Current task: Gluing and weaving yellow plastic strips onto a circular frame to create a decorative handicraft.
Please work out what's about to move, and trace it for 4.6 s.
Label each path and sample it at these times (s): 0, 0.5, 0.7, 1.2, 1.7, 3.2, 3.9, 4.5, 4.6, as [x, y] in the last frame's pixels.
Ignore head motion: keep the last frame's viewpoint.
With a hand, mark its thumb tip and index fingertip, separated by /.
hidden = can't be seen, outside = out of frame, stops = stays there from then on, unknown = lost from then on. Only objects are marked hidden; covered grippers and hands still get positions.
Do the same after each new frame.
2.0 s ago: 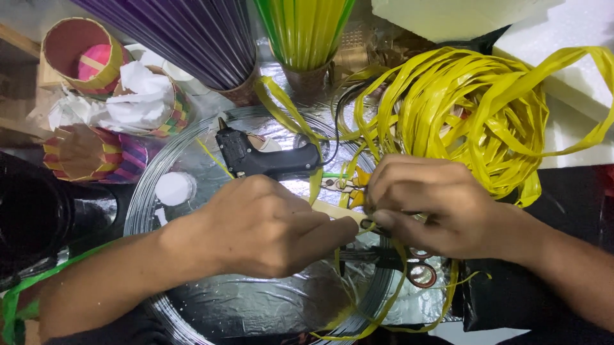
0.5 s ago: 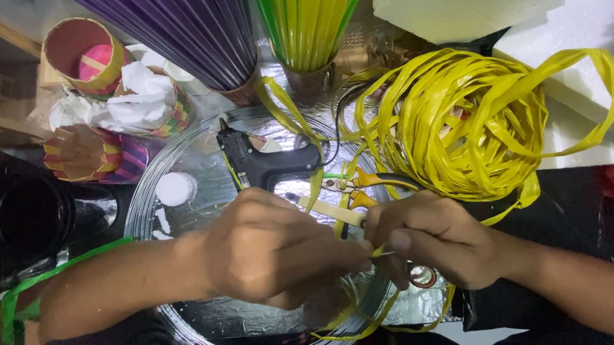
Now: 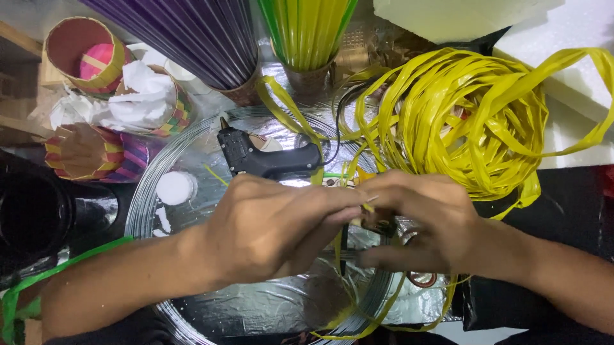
thin yellow-wrapped wire: [221, 179] [227, 183] [227, 182] [202, 195] [224, 169] [195, 164] [212, 176] [200, 170] [203, 184]
left hand: [349, 218]/[358, 194] [353, 223]/[360, 202] [352, 220]/[357, 202] [324, 227]/[349, 219] [340, 240]/[371, 235] [341, 215]/[337, 209] [346, 210]/[351, 195] [340, 209]/[347, 197] [345, 207]/[335, 205]
right hand: [362, 263]/[353, 206] [388, 219]/[373, 210] [374, 219]/[372, 204] [372, 227]/[376, 212] [379, 234]/[365, 235] [365, 214]/[365, 216] [370, 211]/[365, 203] [366, 208]/[367, 202] [364, 210]/[365, 202]

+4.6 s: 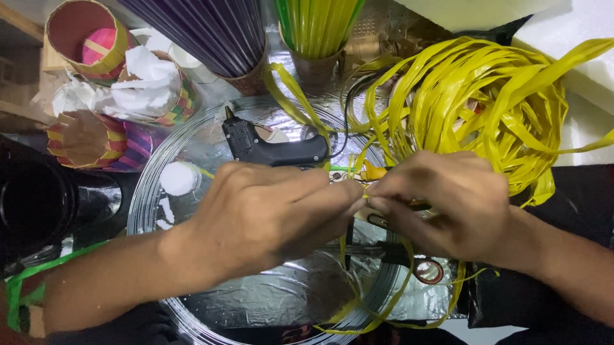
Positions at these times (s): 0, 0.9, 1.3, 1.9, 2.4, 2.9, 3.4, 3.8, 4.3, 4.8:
black hot glue gun: [265, 148] [247, 140] [271, 178] [428, 231] [421, 206] [419, 203] stops
thin yellow-wrapped wire: [208, 174] [288, 158] [260, 158] [271, 173] [300, 180] [309, 178] [312, 176] [320, 174] [325, 177] [325, 177]
left hand: [355, 202]/[345, 199] [271, 171]/[273, 155] [244, 165]/[246, 149] [287, 175]/[296, 161] [311, 187]/[314, 171] [310, 189]/[313, 172] [311, 188]/[314, 172] [311, 187]/[314, 176] [312, 193]/[315, 184] [313, 194]/[314, 180]
right hand: [374, 205]/[375, 196] [278, 156]/[263, 117] [283, 173]/[282, 148] [398, 197]/[393, 190] [436, 242]/[402, 182] [421, 227]/[403, 187] [410, 190]/[409, 184] [418, 181]/[405, 184] [415, 178]/[406, 185] [409, 186]/[403, 178]

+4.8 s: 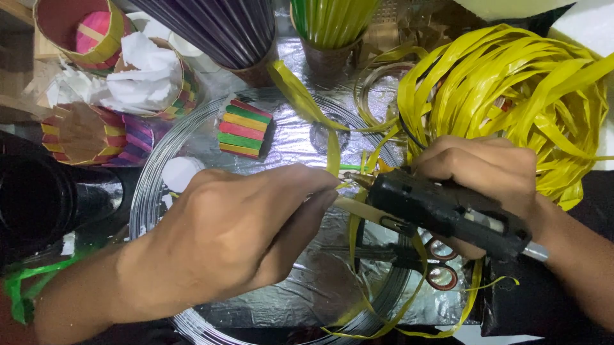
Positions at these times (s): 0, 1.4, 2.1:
black hot glue gun: [444, 211] [259, 160] hidden
thin yellow-wrapped wire: [341, 186] [284, 181] [290, 185]
left hand: [327, 204]/[328, 188] [256, 189]/[265, 171] [265, 193]/[278, 175]
right hand: [430, 192]/[422, 181] [288, 160]/[279, 162] [292, 209]/[287, 217]

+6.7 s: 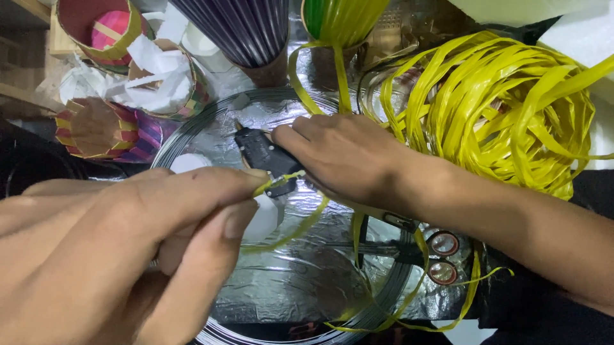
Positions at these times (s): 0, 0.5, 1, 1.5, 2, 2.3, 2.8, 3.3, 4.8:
black hot glue gun: [269, 157] [252, 135] [263, 140] stops
thin yellow-wrapped wire: [265, 186] [279, 176] [319, 149] [366, 195] [363, 200] [376, 200] [399, 214] [250, 209] [346, 201]
right hand: [301, 158]/[285, 145] [274, 156]/[263, 116] [368, 200]/[382, 200] [402, 183]/[402, 171] [396, 196]/[392, 190] [402, 202]/[395, 188] [404, 221]/[399, 194] [398, 227]/[450, 182] [431, 215]/[426, 203]

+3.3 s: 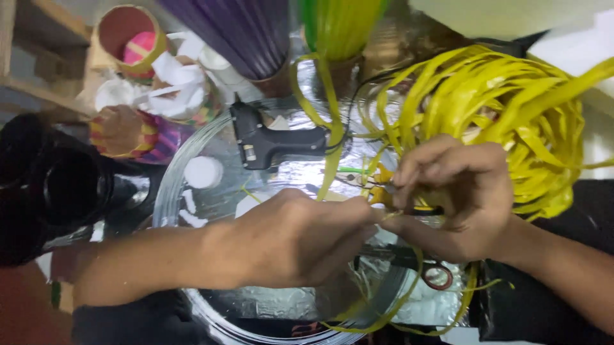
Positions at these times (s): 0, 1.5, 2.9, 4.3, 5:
thin yellow-wrapped wire: [254, 196] [339, 191] [252, 149] [248, 147] [250, 166]
left hand: [366, 234]/[373, 229] [378, 188]/[378, 189] [387, 220]/[355, 217] [378, 200]/[345, 211] [386, 198]/[376, 195]
right hand: [391, 221]/[435, 176] [416, 206]/[413, 196] [415, 215]/[412, 207] [425, 217]/[419, 203] [412, 199]/[404, 183]

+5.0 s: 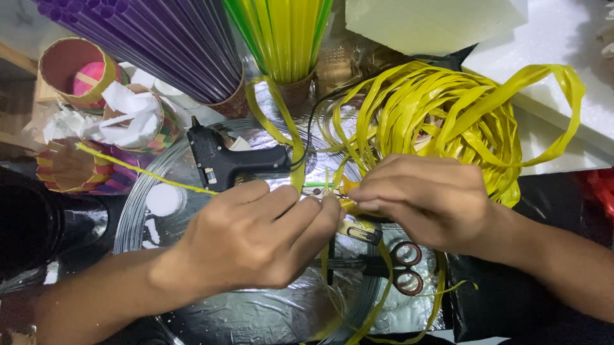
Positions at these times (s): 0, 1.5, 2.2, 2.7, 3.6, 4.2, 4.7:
thin yellow-wrapped wire: [197, 189] [351, 220] [257, 288] [263, 296] [265, 293] [349, 206] [347, 208]
left hand: [334, 207]/[327, 205] [324, 232]/[347, 222] [332, 207]/[340, 194] [332, 217]/[342, 205] [324, 213]/[340, 206] [330, 215]/[345, 195] [304, 190]/[338, 170]
right hand: [361, 206]/[352, 191] [399, 220]/[370, 213] [395, 172]/[396, 169] [365, 214]/[359, 199] [375, 214]/[360, 203] [359, 204]/[359, 214] [341, 178]/[355, 194]

